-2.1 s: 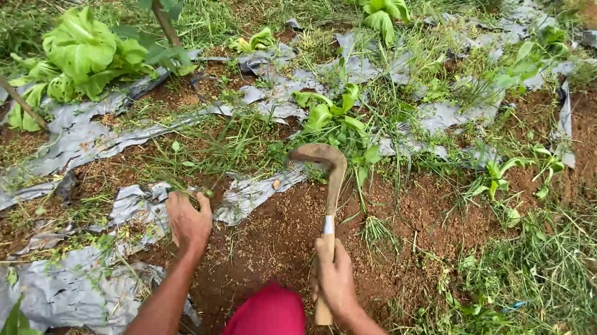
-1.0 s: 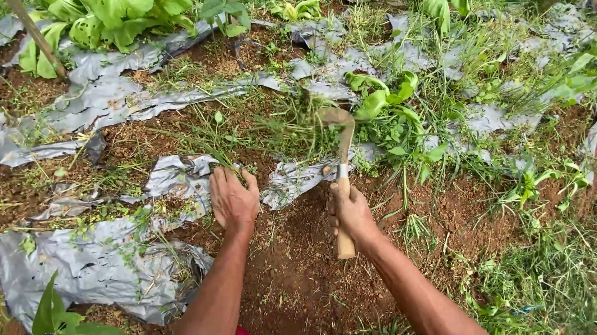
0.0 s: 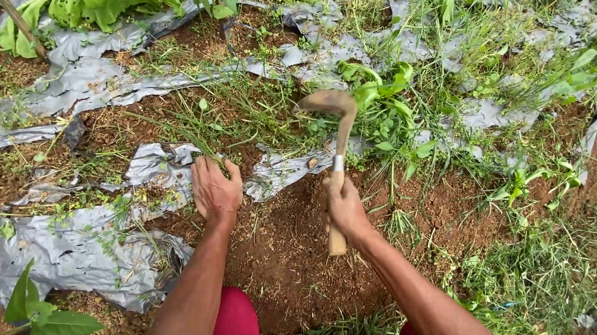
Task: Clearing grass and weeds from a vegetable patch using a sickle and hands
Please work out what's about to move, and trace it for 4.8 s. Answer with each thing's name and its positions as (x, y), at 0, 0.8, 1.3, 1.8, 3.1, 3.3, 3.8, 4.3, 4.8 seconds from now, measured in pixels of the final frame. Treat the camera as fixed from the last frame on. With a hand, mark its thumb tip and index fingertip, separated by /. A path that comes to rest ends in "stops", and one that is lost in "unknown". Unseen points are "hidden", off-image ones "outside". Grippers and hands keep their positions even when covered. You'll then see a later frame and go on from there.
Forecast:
sickle with wooden handle: (340, 152) (346, 166) (334, 201) (363, 222) (353, 221) stops
bunch of cut grass and leafy weeds: (210, 154) (209, 151) (205, 152) (232, 128) (311, 118) (283, 98) (266, 124) (241, 79) (271, 110)
left hand: (226, 162)/(217, 164) (230, 164)/(212, 162) (227, 164)/(206, 161) (249, 169)/(243, 165) (301, 129)/(308, 138) (284, 97)/(283, 104) (311, 133)/(294, 119) (234, 86)/(242, 98) (275, 134)/(265, 138)
right hand: (328, 176)/(324, 187) (332, 199)/(328, 204) (319, 226)/(326, 228) (342, 234)/(341, 240) (339, 231)/(335, 236) stops

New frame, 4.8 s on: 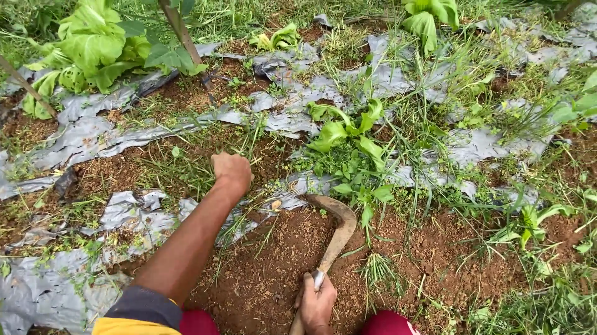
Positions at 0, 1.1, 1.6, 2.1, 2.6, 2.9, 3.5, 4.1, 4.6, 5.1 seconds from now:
sickle with wooden handle: (324, 265) (329, 260) (302, 199) (282, 224) (252, 174) (237, 188) (285, 198) (331, 280) (367, 277) (371, 273)
bunch of cut grass and leafy weeds: (241, 154) (232, 164) (235, 169) (168, 155) (171, 173) (174, 187) (179, 171) (206, 173) (299, 164) (327, 160)
left hand: (250, 174)/(235, 180) (248, 177)/(238, 186) (247, 176)/(237, 187) (185, 158)/(155, 142) (174, 172)/(169, 171) (169, 178)/(179, 186) (183, 156)/(169, 157) (225, 175)/(212, 158) (320, 195)/(316, 164) (328, 163)/(330, 147)
right hand: (310, 275)/(305, 280) (311, 276)/(312, 276) (290, 216)/(293, 214) (270, 239)/(279, 235) (239, 177)/(233, 187) (226, 198)/(228, 210) (275, 208)/(271, 219) (317, 293)/(314, 291) (349, 281)/(343, 290) (354, 276)/(347, 285)

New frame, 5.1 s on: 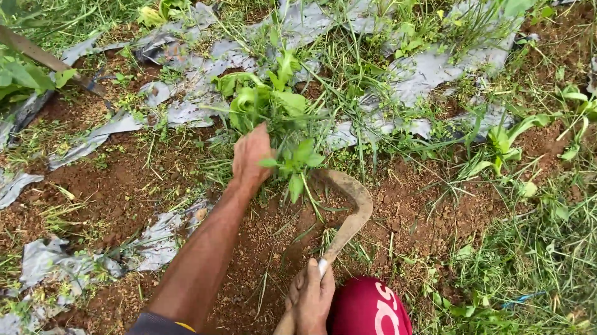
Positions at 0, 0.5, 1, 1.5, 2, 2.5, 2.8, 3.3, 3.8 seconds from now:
sickle with wooden handle: (330, 253) (333, 251) (335, 251) (301, 253) (347, 257) (522, 332) outside (484, 258) (490, 229)
bunch of cut grass and leafy weeds: (275, 135) (213, 155) (255, 176) (279, 178) (265, 208) (316, 224) outside stops
left hand: (264, 144)/(263, 124) (191, 143)/(206, 156) (283, 203)/(254, 157) (282, 193)/(272, 176) (284, 252)/(260, 227) (347, 291)/(327, 263) (437, 299)/(438, 268) (346, 271)/(337, 229) (385, 263)/(358, 193)
right hand: (313, 262)/(307, 274) (316, 258)/(310, 271) (315, 258)/(312, 271) (284, 266)/(281, 272) (324, 260)/(323, 271) (485, 326)/outside outside (458, 256)/(459, 261) (468, 229)/(462, 234)

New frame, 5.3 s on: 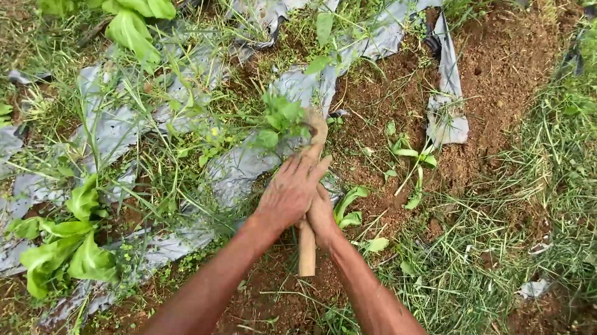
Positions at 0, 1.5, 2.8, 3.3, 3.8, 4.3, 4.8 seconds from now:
sickle with wooden handle: (311, 177) (252, 235) (201, 244) (204, 238) (255, 251) (338, 226) (132, 194)
bunch of long grass blades: (159, 177) (157, 172) (92, 221) (97, 223) (142, 194) (102, 163) hidden
tuft of weeds with roots: hidden hidden hidden hidden hidden (40, 177) (19, 178)
left hand: (310, 180)/(332, 158) (169, 204)/(154, 191) (127, 243)/(114, 232) (133, 243)/(104, 215) (164, 216)/(149, 187) (129, 156)/(142, 137) (82, 159)/(92, 169)
right hand: (305, 179)/(300, 188) (243, 249)/(238, 256) (192, 260)/(192, 269) (195, 255)/(194, 260) (243, 269)/(242, 279) (312, 254)/(313, 271) (129, 215)/(133, 220)

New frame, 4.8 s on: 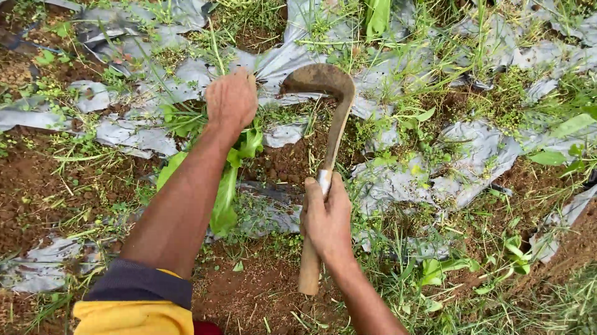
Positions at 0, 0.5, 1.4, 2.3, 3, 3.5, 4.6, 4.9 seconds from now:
sickle with wooden handle: (327, 165) (297, 143) (294, 138) (315, 180) (326, 195) (304, 192) (352, 272) (383, 269)
tuft of weeds with roots: (222, 74) (217, 69) (218, 87) (216, 87) (171, 58) (254, 112) (104, 132) hidden
left hand: (251, 78)/(247, 91) (219, 71)/(226, 77) (225, 96)/(219, 99) (219, 94)/(209, 97) (177, 62)/(175, 60) (253, 125)/(244, 138) (77, 151)/(94, 154) unknown
right hand: (316, 183)/(310, 188) (287, 156)/(284, 163) (281, 155)/(280, 156) (302, 195)/(297, 199) (310, 212)/(307, 217) (291, 205)/(289, 208) (337, 287)/(331, 288) (368, 288)/(361, 287)

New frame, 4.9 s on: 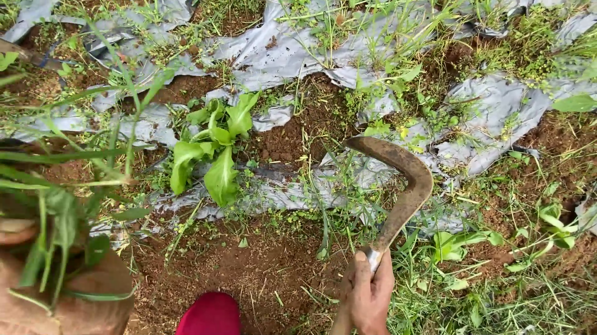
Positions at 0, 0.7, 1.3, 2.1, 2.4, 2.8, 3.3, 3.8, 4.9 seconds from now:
sickle with wooden handle: (381, 242) (401, 260) (377, 252) (374, 248) (349, 177) (331, 174) (364, 225) (365, 236) outside
handful of grass stalks: hidden (328, 139) (328, 139) (328, 139) (328, 139) (328, 139) (328, 139) (349, 110) outside
right hand: (363, 260)/(358, 260) (383, 275)/(379, 278) (359, 269)/(356, 274) (356, 265)/(353, 269) (330, 191)/(331, 185) (319, 189)/(322, 186) (346, 236)/(343, 240) (347, 247)/(345, 250) outside

